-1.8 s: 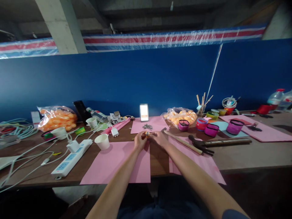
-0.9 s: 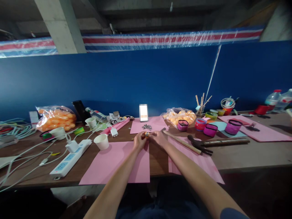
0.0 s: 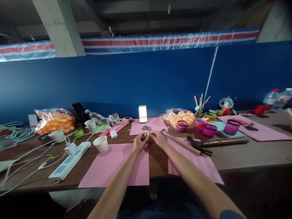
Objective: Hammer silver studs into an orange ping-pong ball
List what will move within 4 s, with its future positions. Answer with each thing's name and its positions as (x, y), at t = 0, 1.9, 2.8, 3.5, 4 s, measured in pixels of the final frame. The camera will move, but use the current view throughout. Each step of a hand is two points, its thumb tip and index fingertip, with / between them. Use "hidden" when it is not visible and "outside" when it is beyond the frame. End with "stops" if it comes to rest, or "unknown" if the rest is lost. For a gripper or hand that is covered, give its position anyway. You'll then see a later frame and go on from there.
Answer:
small hammer with light wooden handle: (180, 142) hidden (160, 139) stops

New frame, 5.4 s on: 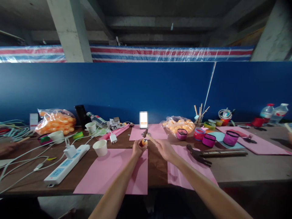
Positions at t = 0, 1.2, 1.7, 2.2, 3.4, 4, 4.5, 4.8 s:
small hammer with light wooden handle: (161, 146) (167, 142) (171, 144) (175, 146) stops
right hand: (158, 144)/(156, 148) (164, 140)/(161, 139) unknown

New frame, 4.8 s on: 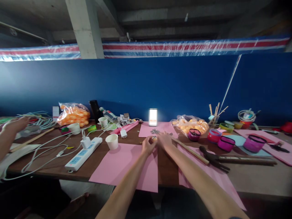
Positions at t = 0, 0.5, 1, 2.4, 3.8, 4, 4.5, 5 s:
right hand: (159, 138)/(158, 138) (162, 135)/(163, 134) unknown

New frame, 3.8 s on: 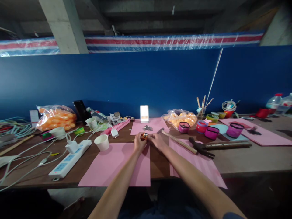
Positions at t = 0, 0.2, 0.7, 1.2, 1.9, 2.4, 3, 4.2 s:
right hand: (148, 136)/(147, 138) (147, 137)/(146, 138) (147, 137)/(147, 138) (147, 137)/(147, 139) (147, 138)/(147, 138) (147, 138)/(148, 138) (147, 137)/(148, 137) (162, 135)/(162, 134)

